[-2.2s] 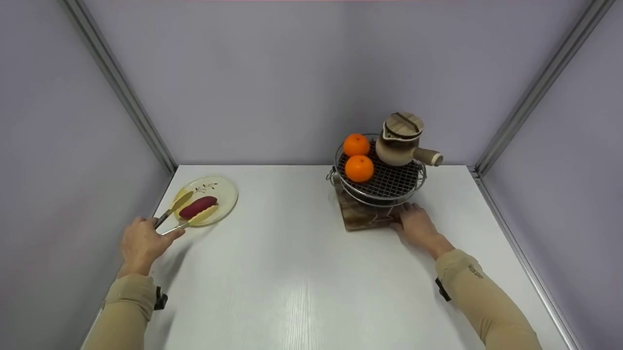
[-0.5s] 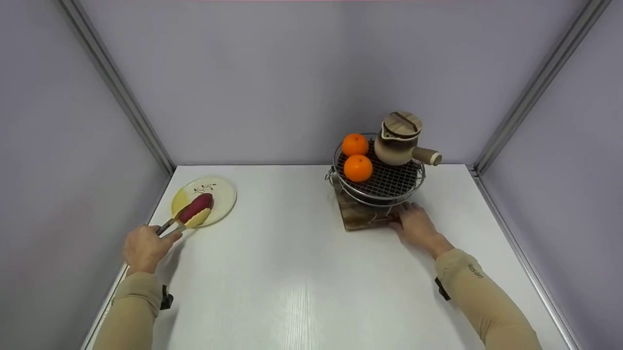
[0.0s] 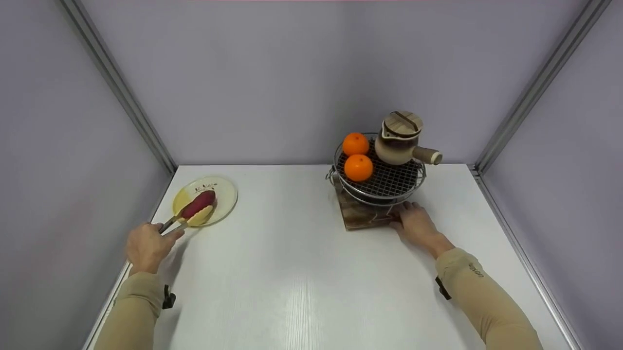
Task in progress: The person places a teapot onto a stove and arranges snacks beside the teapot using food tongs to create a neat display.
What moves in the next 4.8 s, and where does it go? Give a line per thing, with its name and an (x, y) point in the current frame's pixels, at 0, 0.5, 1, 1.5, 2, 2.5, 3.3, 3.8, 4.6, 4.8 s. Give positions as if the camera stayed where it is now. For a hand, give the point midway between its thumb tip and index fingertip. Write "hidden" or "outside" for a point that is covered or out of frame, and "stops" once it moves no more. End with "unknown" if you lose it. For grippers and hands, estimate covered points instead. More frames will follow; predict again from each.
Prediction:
yellow-tipped metal tongs: (179, 222) (182, 217) (191, 209) (206, 199) (216, 194) (230, 193) (249, 188) (263, 185) (285, 183) (290, 182)
purple sweet potato: (199, 204) (204, 198) (214, 190) (233, 178) (245, 174) (262, 173) (284, 170) (300, 167) (322, 167) (326, 166)
left hand: (173, 231) (179, 224) (186, 214) (201, 204) (211, 198) (227, 198) (246, 196) (260, 191) (281, 189) (286, 189)

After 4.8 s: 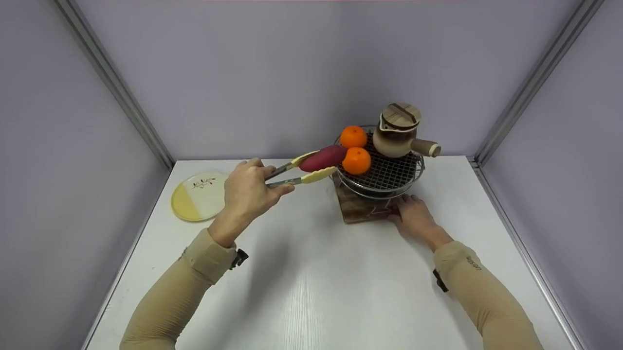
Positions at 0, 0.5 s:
yellow-tipped metal tongs: (287, 176) (303, 178)
purple sweet potato: (323, 159) (341, 162)
left hand: (284, 183) (300, 185)

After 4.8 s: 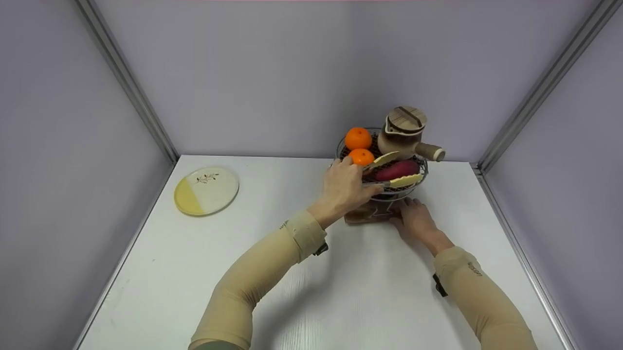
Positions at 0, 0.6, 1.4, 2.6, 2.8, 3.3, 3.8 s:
yellow-tipped metal tongs: (375, 177) (372, 175) (334, 167) (271, 178) (268, 182) (269, 193) (273, 198)
left hand: (370, 184) (367, 182) (331, 172) (270, 184) (267, 190) (266, 198) (269, 203)

